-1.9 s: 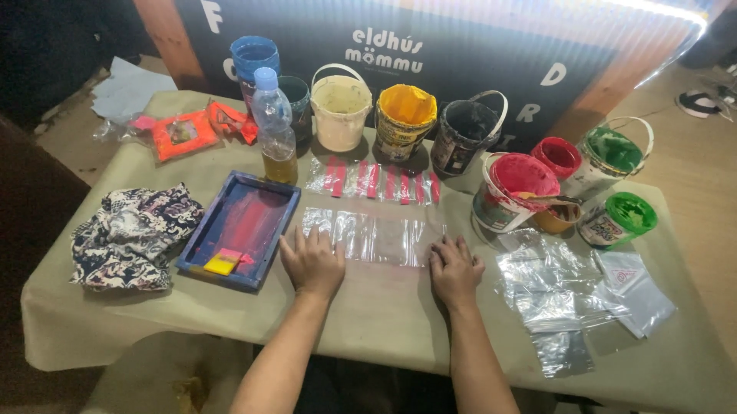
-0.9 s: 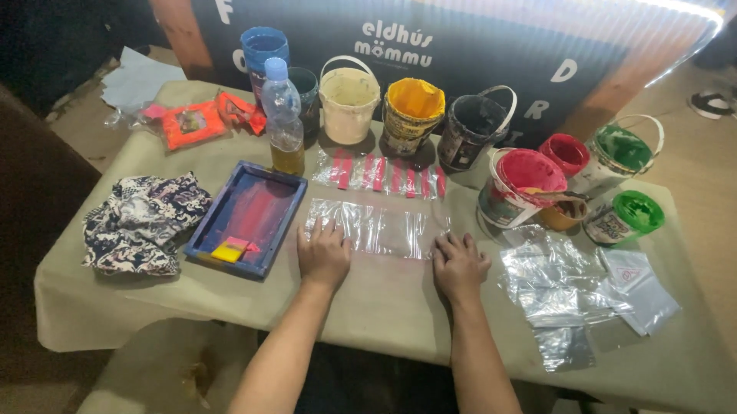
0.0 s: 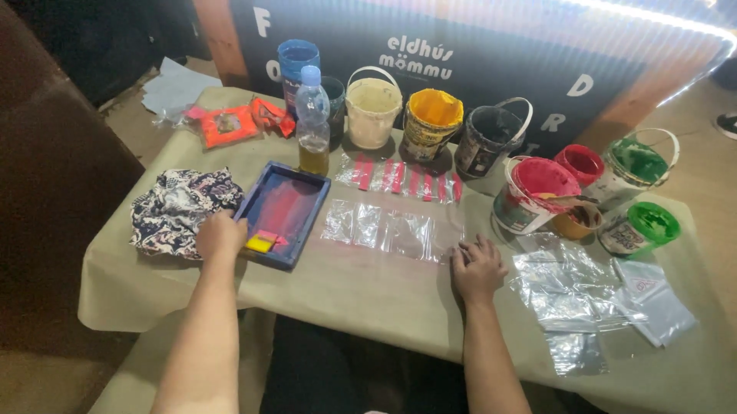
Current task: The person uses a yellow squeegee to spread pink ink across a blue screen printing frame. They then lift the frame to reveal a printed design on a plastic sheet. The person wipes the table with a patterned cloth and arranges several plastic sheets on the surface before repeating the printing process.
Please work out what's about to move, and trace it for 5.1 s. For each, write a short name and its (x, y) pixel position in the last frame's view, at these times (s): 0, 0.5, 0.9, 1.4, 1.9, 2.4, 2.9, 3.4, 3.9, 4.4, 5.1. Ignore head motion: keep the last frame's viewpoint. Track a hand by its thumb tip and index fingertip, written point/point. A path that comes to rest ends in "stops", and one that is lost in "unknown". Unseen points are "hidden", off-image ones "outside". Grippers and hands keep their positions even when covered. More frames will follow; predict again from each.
blue screen printing frame: (280, 214) (314, 211) (438, 240) (455, 244) (453, 247) (454, 249) (457, 249) (464, 250) (465, 248) (462, 250) (457, 249)
yellow squeegee: (260, 244) (304, 250) (429, 278) (450, 280) (451, 280) (453, 284) (458, 284) (464, 284) (468, 281) (461, 285) (458, 285)
left hand: (248, 221)/(234, 214) (278, 233)/(275, 233) (402, 253)/(398, 250) (430, 293)/(413, 249) (428, 292)/(412, 255) (431, 296)/(415, 257) (433, 296)/(421, 259) (430, 291)/(425, 261) (429, 288)/(427, 261) (426, 295)/(422, 263) (427, 293)/(420, 265)
right hand: (457, 248)/(462, 244) (458, 245)/(456, 244) (476, 272)/(472, 263) (497, 274)/(484, 267) (493, 275)/(482, 274) (493, 276)/(488, 273) (495, 278)/(490, 277) (502, 282)/(497, 279) (510, 288)/(509, 276) (500, 284)/(496, 279) (499, 287)/(495, 279)

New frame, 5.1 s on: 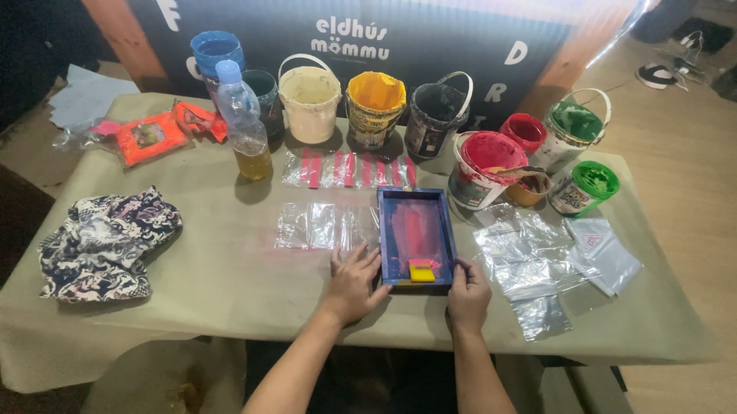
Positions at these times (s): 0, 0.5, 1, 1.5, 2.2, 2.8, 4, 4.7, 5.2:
yellow squeegee: (421, 274) (420, 272) (419, 271) (418, 271) (419, 268) (418, 268) (415, 268) (418, 240) (425, 210)
left hand: (392, 287)/(381, 259) (390, 285)/(380, 258) (389, 283)/(380, 255) (389, 282)/(379, 254) (388, 278)/(379, 254) (388, 278)/(378, 252) (405, 219)/(385, 192) (401, 228)/(387, 202) (397, 228)/(387, 201)
right hand: (461, 268)/(456, 261) (455, 269)/(450, 260) (455, 269)/(450, 259) (456, 268)/(449, 258) (456, 268)/(449, 255) (452, 268)/(447, 257) (419, 282)/(418, 270) (425, 243)/(420, 238) (432, 210)/(427, 204)

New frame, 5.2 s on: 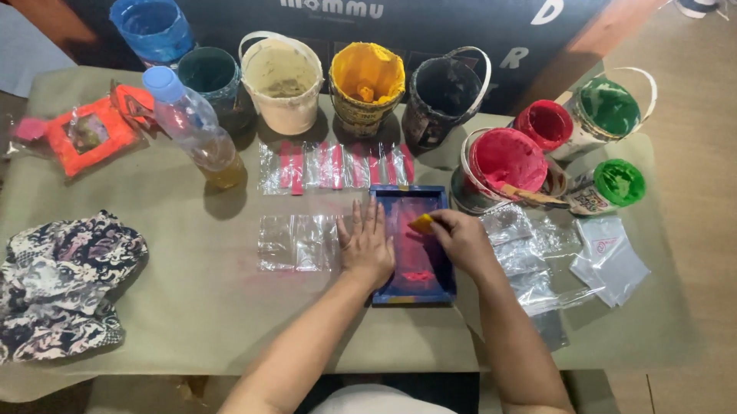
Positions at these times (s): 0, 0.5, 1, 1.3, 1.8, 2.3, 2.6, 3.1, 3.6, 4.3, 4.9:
yellow squeegee: (423, 224) (426, 211) (419, 212) (414, 233) (418, 218) (415, 215) (413, 230) (419, 240) (421, 252) (413, 240) (413, 266)
right hand: (430, 225)/(426, 217) (437, 213)/(433, 204) (425, 215)/(421, 208) (423, 239)/(418, 236) (428, 217)/(424, 220) (426, 218)/(420, 214) (428, 235)/(420, 236) (429, 243)/(432, 246) (432, 254)/(429, 257) (430, 245)/(425, 247) (425, 268)/(417, 270)

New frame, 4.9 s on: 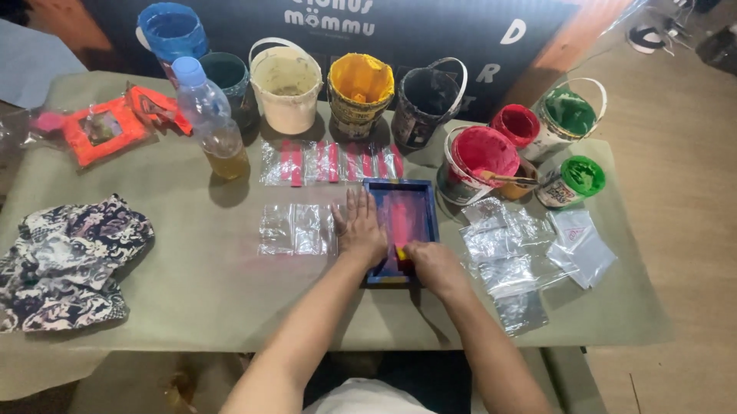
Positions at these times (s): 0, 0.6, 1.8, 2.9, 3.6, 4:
yellow squeegee: (403, 253) (403, 260) (404, 258) (404, 201) (411, 203) (415, 249)
left hand: (383, 229)/(370, 197) (377, 241)/(369, 214) (382, 241)/(368, 215) (381, 209)/(368, 185) stops
right hand: (414, 254)/(407, 257) (415, 264)/(408, 266) (418, 258)/(411, 265) (411, 201)/(404, 206) (422, 201)/(419, 206) (428, 248)/(420, 251)

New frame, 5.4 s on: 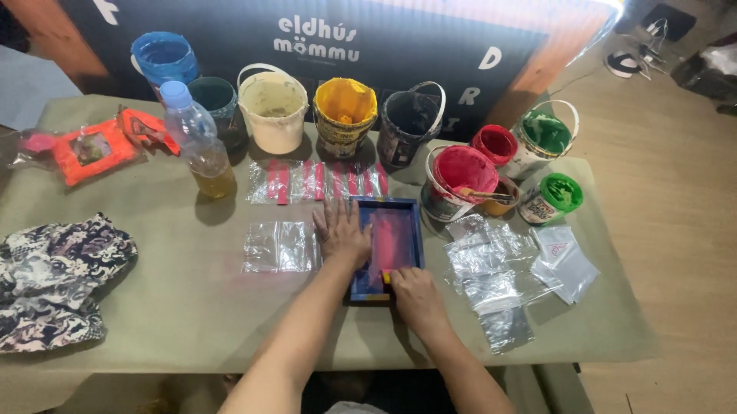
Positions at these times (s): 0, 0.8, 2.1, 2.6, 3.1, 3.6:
yellow squeegee: (390, 276) (398, 291) stops
left hand: (372, 226)/(354, 201) (344, 234)/(336, 211) (337, 240)/(329, 213) (346, 241)/(345, 224) stops
right hand: (401, 283)/(393, 280) (426, 278)/(441, 261) (422, 290)/(438, 276) (420, 278)/(425, 267) stops

